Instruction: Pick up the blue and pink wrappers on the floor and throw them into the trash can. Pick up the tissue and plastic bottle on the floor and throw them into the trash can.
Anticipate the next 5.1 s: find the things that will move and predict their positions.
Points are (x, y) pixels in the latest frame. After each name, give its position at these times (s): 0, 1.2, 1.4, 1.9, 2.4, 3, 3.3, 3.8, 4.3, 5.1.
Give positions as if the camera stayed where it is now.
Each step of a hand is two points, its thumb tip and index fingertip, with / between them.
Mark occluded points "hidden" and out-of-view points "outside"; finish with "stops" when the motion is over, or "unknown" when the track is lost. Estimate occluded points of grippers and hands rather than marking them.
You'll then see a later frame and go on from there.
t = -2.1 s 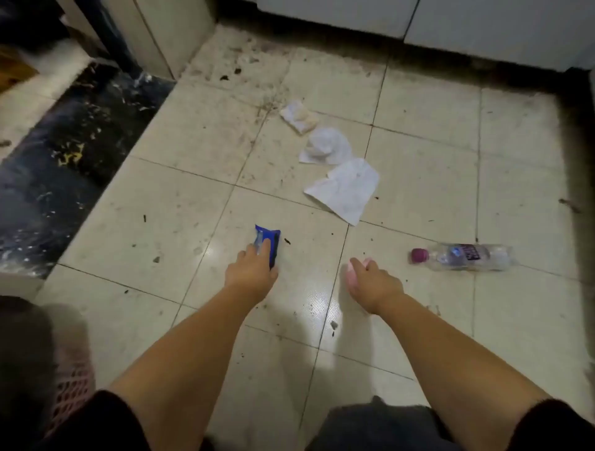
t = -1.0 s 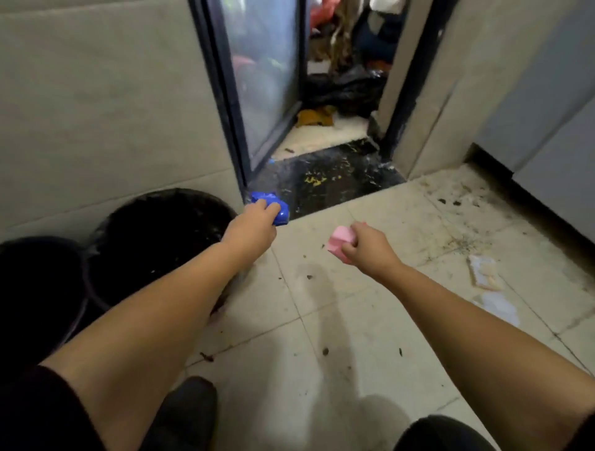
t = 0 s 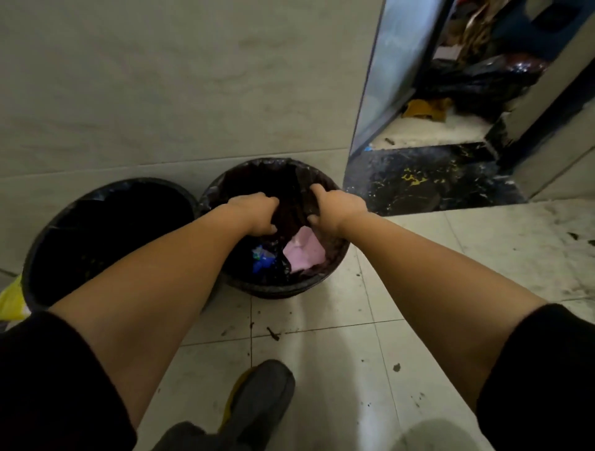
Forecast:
large white tissue: (593, 439) (593, 439) (593, 439) outside (494, 228) (285, 234) (273, 249) stops
clear bottle with purple cap: hidden outside outside outside outside (375, 209) (356, 180) (86, 224) (161, 288) hidden
left hand: (277, 229)/(272, 209) outside outside (578, 449)/(570, 437) (479, 231)/(468, 236) (281, 250)/(281, 242) (260, 227)/(259, 214) (151, 303)/(144, 317) (148, 305)/(137, 318) (205, 264)/(195, 249)
right hand: (310, 215)/(314, 187) outside outside outside (567, 319)/outside (363, 231)/(384, 209) (347, 200)/(368, 177) (114, 239)/(97, 195) (173, 291)/(193, 281) (257, 202)/(251, 188)

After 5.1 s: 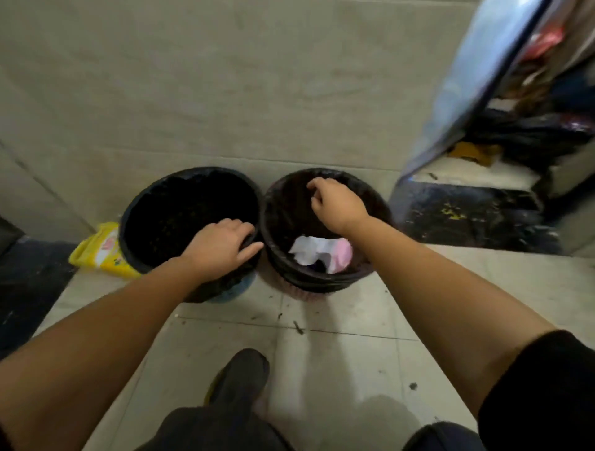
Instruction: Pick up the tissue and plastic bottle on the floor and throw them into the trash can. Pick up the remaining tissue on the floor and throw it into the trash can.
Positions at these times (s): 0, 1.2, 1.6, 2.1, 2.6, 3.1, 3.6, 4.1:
crumpled white tissue: outside outside outside outside (572, 323) (352, 223) (329, 261) (379, 57)
small yellow-stained tissue: outside outside outside outside (514, 270) (334, 221) (311, 250) (321, 45)
left hand: (264, 240)/(255, 228) outside outside outside (505, 274)/(496, 273) (318, 226)/(322, 223) (298, 255)/(304, 239) outside
right hand: (315, 197)/(310, 186) outside outside outside (568, 330)/(569, 321) (361, 231)/(363, 222) (336, 256)/(337, 242) outside/(518, 1)

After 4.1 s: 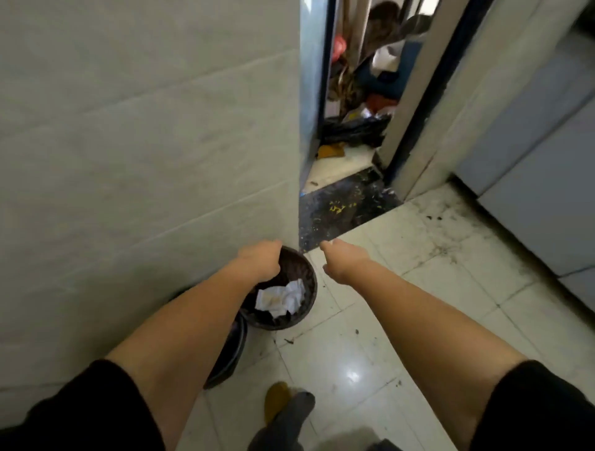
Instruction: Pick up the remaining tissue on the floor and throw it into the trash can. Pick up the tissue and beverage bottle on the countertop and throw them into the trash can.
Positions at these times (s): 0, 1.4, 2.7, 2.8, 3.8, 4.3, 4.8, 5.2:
flat white tissue sheet: hidden hidden hidden hidden (313, 319) (261, 297) stops
red beverage bottle: hidden hidden hidden hidden (560, 370) (306, 281) (274, 277) (201, 336)

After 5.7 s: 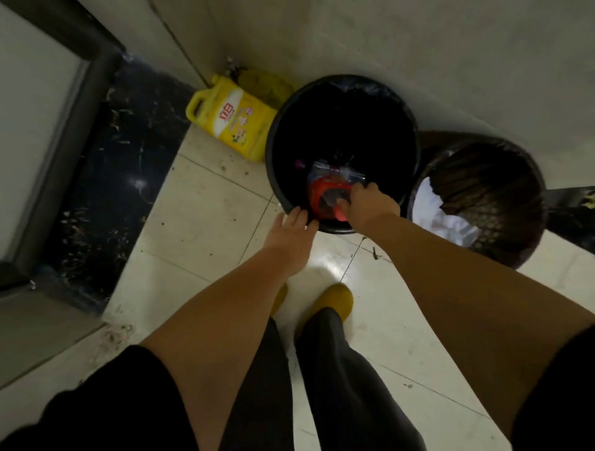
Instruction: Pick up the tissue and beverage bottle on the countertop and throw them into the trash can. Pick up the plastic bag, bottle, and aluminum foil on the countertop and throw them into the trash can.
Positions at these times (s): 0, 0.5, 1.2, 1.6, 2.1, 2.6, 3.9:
left hand: (300, 243)/(314, 212) outside unknown
right hand: (341, 196)/(357, 186) outside unknown

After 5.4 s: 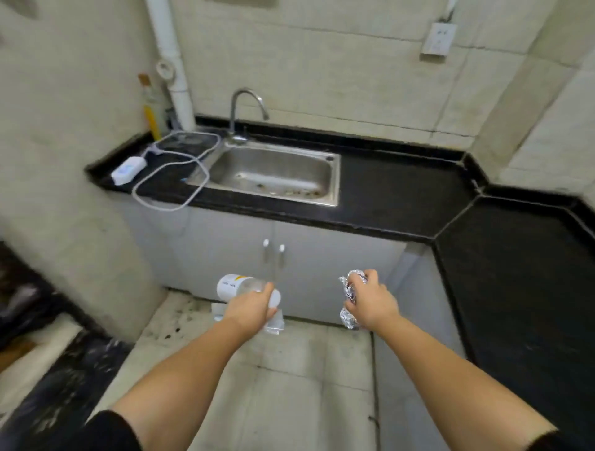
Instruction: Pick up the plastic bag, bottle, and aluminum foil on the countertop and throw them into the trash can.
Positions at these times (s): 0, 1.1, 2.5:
clear plastic bag: (260, 319) outside outside
small white-labelled bottle: (245, 289) hidden outside
crumpled aluminum foil: (351, 296) outside outside
left hand: (275, 305)/(269, 291) outside outside
right hand: (351, 299)/(352, 286) outside outside

